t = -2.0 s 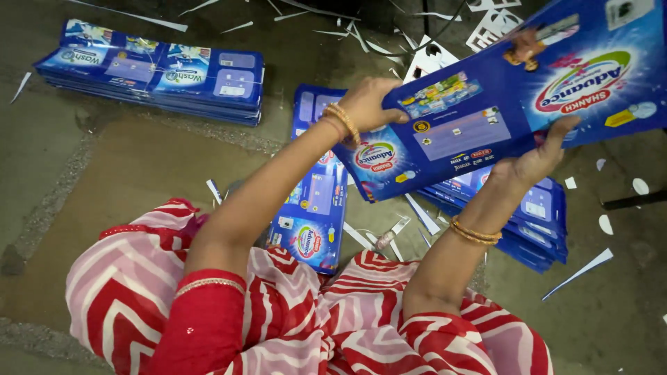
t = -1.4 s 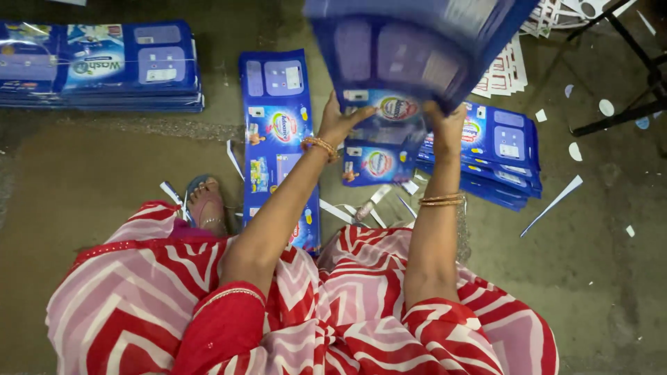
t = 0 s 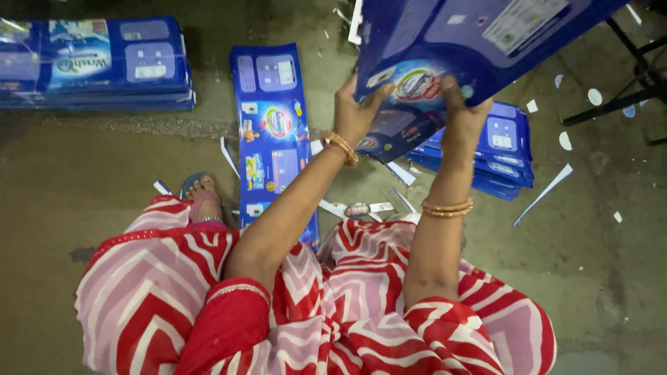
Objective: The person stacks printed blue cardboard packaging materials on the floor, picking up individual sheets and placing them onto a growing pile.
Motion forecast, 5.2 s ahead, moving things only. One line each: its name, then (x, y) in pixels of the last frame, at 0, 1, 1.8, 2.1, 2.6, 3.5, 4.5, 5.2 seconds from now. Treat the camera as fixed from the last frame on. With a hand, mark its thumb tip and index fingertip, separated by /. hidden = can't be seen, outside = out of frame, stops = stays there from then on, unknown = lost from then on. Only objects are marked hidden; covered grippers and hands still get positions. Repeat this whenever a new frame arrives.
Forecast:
bundle of blue printed packaging sheets: (422, 78) (399, 87) (407, 103) (401, 106) (403, 102) (411, 88) (337, 93) (297, 141)
left hand: (388, 84)/(382, 72) (384, 82)/(378, 70) (397, 83)/(381, 27) (399, 87)/(393, 47) (396, 55)/(386, 22) (366, 137)/(362, 118) (306, 146)/(293, 135) (280, 181)/(262, 172)
right hand: (445, 77)/(453, 70) (417, 126)/(409, 122) (443, 83)/(469, 56) (435, 81)/(449, 66) (442, 81)/(449, 68) (440, 88)/(452, 74) (351, 84)/(357, 80) (304, 128)/(308, 126)

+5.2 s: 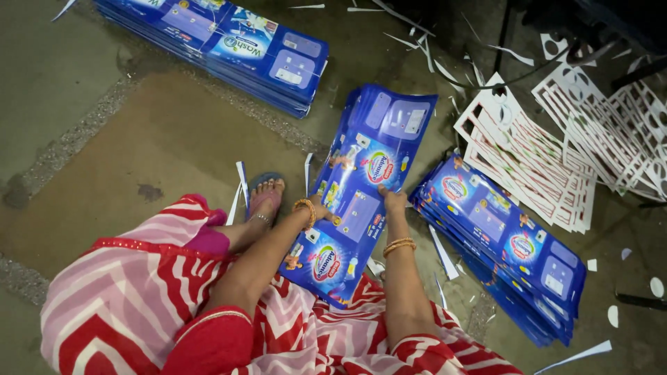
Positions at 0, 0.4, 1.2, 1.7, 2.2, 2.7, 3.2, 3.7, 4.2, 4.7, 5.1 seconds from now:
bundle of blue printed packaging sheets: (367, 193) (362, 188) (353, 192) (355, 188) (356, 188) (361, 185) (361, 185) (356, 186) (360, 189) (361, 174) (361, 174)
left hand: (334, 221)/(321, 203) (335, 215)/(319, 202) (349, 155)/(329, 138) (358, 154)/(339, 135) (332, 168)/(320, 155) (317, 234)/(304, 220) (320, 241)/(310, 248) (315, 242)/(306, 243) (317, 225)/(295, 229) (358, 225)/(353, 220) (364, 228)/(364, 221)
right hand: (379, 185)/(383, 184) (377, 180)/(379, 178) (380, 173)/(395, 168) (382, 161)/(402, 158) (396, 193)/(404, 193) (359, 249)/(368, 255) (351, 274)/(360, 276) (345, 275)/(351, 277) (356, 279)/(361, 283) (447, 209)/(442, 208) (450, 205)/(442, 208)

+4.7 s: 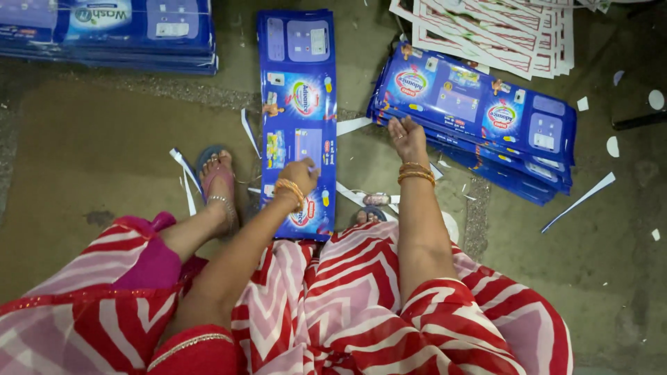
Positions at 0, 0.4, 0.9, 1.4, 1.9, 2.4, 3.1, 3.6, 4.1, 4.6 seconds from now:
bundle of blue printed packaging sheets: (479, 106) (479, 106) (487, 94) (483, 90) (475, 108) (469, 107) (474, 102) (470, 102) (470, 100) (476, 102)
left hand: (318, 170)/(312, 167) (325, 172)/(322, 165) (322, 171)/(320, 163) (324, 173)/(324, 166) (331, 167)/(332, 162) (377, 134)/(374, 141) (359, 145)/(358, 148) (368, 147)/(366, 150) (371, 124)/(369, 132) (319, 78)/(328, 78)
right hand: (408, 117)/(404, 117) (411, 110)/(406, 115) (418, 97)/(415, 96) (419, 96)/(413, 94) (405, 120)/(405, 118) (398, 142)/(397, 140) stops

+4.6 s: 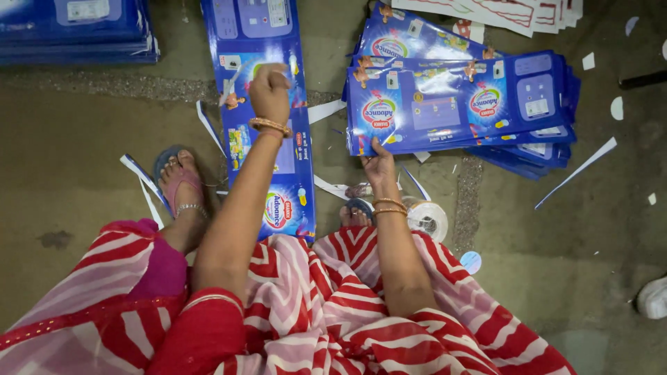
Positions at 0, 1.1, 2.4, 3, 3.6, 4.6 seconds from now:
left hand: (282, 78)/(292, 76) (350, 126)/(347, 131) (345, 131)/(344, 134) (345, 129)/(341, 131) (331, 170)/(332, 174) (351, 131)/(347, 136)

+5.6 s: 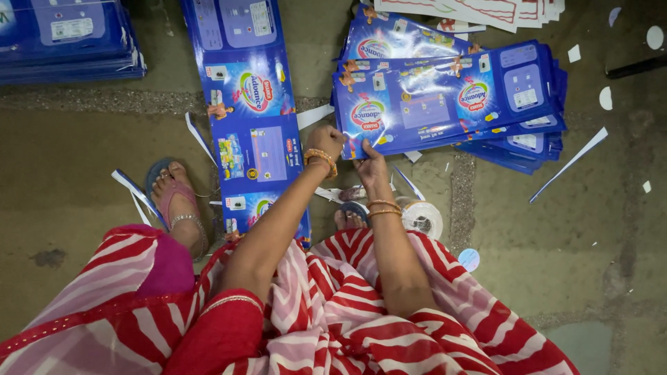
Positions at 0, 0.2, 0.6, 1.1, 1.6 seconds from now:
bundle of blue printed packaging sheets: (449, 102) (449, 102) (438, 88) (433, 104) (421, 119)
left hand: (344, 137)/(340, 139) (343, 136)/(338, 139) (336, 145)/(336, 140) (329, 104)/(314, 101) (354, 116)/(347, 128)
right hand: (365, 140)/(365, 138) (365, 140)/(365, 136) (366, 140)/(367, 136) (362, 167)/(359, 161) (431, 148)/(421, 144)

